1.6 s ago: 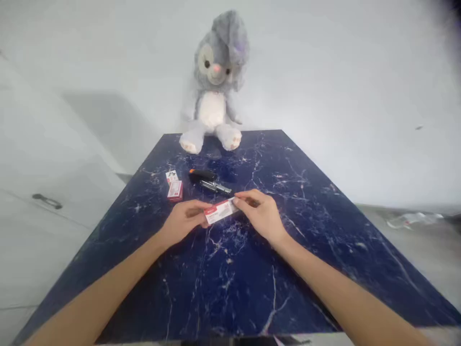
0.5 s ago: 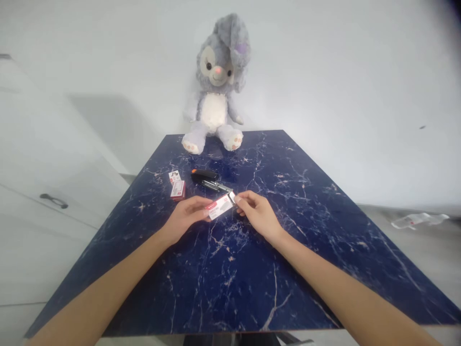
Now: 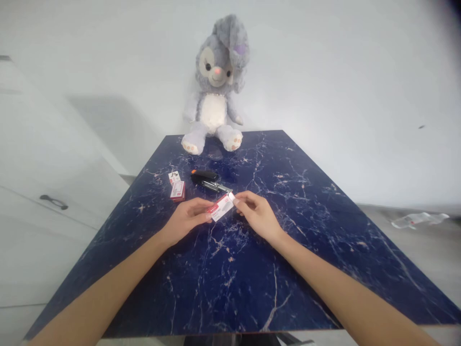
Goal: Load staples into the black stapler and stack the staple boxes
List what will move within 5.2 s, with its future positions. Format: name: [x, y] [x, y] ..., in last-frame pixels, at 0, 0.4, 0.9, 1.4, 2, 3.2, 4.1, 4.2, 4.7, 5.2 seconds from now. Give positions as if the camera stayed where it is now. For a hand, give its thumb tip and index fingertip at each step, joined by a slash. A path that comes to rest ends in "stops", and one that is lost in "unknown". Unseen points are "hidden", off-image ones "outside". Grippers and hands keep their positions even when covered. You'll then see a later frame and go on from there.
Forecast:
red and white staple box: [221, 208] [220, 206] [218, 213] [180, 184] [176, 187] [176, 190] [177, 187] [177, 188] [175, 185] [188, 196]
red and white staple box: [178, 189] [178, 189] [178, 189] [178, 189] [178, 189] [178, 189] [173, 194] [172, 194] [173, 190] [185, 200]
red and white staple box: [178, 198] [178, 198] [178, 198] [178, 198] [178, 198] [178, 198] [177, 198] [175, 200] [177, 193] [188, 205]
left hand: [212, 217]/[214, 207] [213, 217]/[214, 206] [214, 225]/[216, 209] [184, 192]/[181, 181] [175, 187]/[179, 176] [199, 186]/[201, 180] [181, 200]/[174, 182] [184, 198]/[180, 183] [175, 196]/[169, 181] [186, 207]/[185, 185]
right hand: [236, 201]/[233, 201] [236, 204]/[229, 202] [226, 216]/[225, 200] [225, 221]/[224, 193] [229, 213]/[233, 187] [220, 203]/[230, 175] [222, 196]/[222, 183] [220, 199]/[221, 185] [224, 197]/[221, 191] [221, 193]/[221, 172]

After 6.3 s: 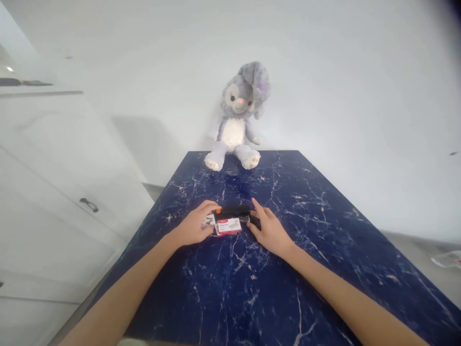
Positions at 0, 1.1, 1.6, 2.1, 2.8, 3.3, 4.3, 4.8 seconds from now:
black stapler with orange tip: [233, 212] [232, 214] [224, 213] [232, 213] stops
red and white staple box: [228, 225] [228, 231] [243, 214] [258, 203] [258, 207] stops
red and white staple box: [229, 230] [228, 234] [244, 220] [257, 207] stops
right hand: [251, 222]/[252, 198] [238, 240]/[232, 228] [253, 226]/[247, 220] [260, 211]/[260, 204] [264, 216]/[261, 209] [262, 217]/[260, 209] [261, 215]/[259, 207] [260, 214]/[261, 201]

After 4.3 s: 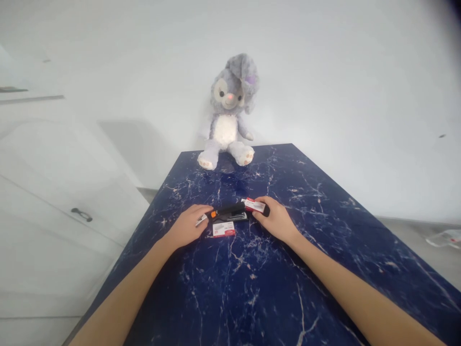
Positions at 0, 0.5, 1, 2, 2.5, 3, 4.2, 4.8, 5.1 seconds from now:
red and white staple box: [254, 204] [255, 204] [256, 223] [254, 232] stops
left hand: [205, 218]/[213, 209] [211, 222]/[216, 209] [211, 222]/[215, 210] [212, 221]/[216, 210] [212, 222]/[216, 210] [215, 231]/[219, 209] [214, 218]/[212, 214] stops
right hand: [258, 212]/[256, 203] [257, 210]/[257, 197] [263, 229]/[255, 213] unknown

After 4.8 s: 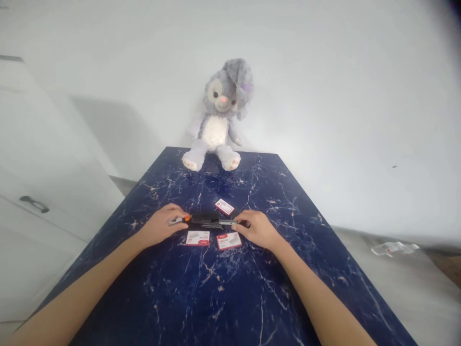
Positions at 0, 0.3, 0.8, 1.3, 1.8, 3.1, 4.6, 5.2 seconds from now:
black stapler with orange tip: [205, 221] [205, 222] [201, 232] [214, 232] stops
red and white staple box: [228, 241] [228, 241] [229, 229] [214, 232] [211, 238] [195, 229] [200, 230] [201, 234]
left hand: [187, 224]/[186, 219] [187, 226]/[186, 220] [188, 232]/[195, 221] [198, 238]/[198, 230] [204, 244]/[201, 237] [185, 227]/[179, 231] [190, 230]/[185, 232] [195, 231]/[195, 223]
right hand: [233, 226]/[234, 226] [235, 233]/[237, 228] [232, 240]/[232, 219] [223, 236]/[223, 239] [218, 240]/[218, 232] [223, 242]/[220, 233] [223, 244]/[219, 241] [228, 237]/[224, 234]

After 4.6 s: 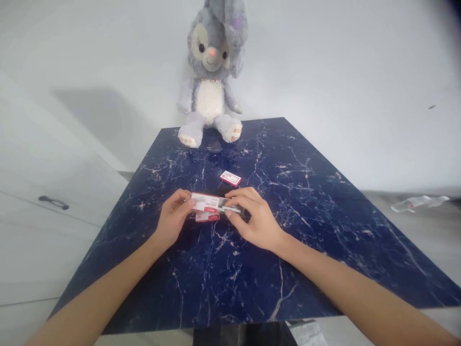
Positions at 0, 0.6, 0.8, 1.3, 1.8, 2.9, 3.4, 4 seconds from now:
red and white staple box: [205, 203] [208, 206] [208, 206] [195, 195] [206, 204] [216, 207] [223, 218] [217, 208]
left hand: [194, 202]/[190, 205] [199, 203]/[199, 196] [199, 203]/[200, 197] [189, 197]/[188, 191] [197, 204]/[197, 198] [207, 213]/[204, 206] [212, 218]/[210, 213] [209, 212]/[208, 207]
right hand: [231, 212]/[226, 209] [235, 204]/[231, 201] [238, 201]/[234, 198] [255, 189]/[254, 188] [258, 220]/[252, 216] [242, 203]/[243, 205] [244, 201]/[241, 201] [248, 193]/[246, 206]

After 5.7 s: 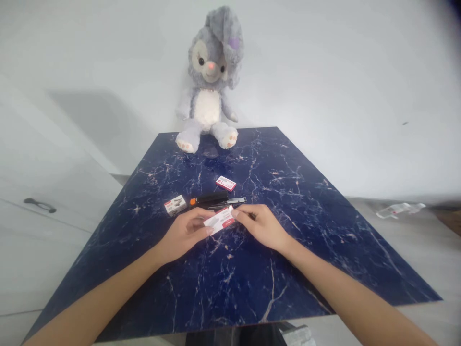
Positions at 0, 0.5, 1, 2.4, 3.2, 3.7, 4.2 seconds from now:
red and white staple box: [219, 221] [216, 222] [228, 247] stops
left hand: [212, 231]/[215, 218] [212, 226]/[212, 216] [221, 245]/[227, 237] [196, 212]/[192, 191] [191, 208]/[189, 191] [192, 206]/[192, 195] [191, 206]/[194, 202]
right hand: [235, 211]/[240, 227] [226, 235]/[231, 229] [248, 209]/[242, 197] [247, 198]/[245, 195] [239, 193]/[237, 189] [241, 201]/[237, 198] [239, 202]/[236, 200]

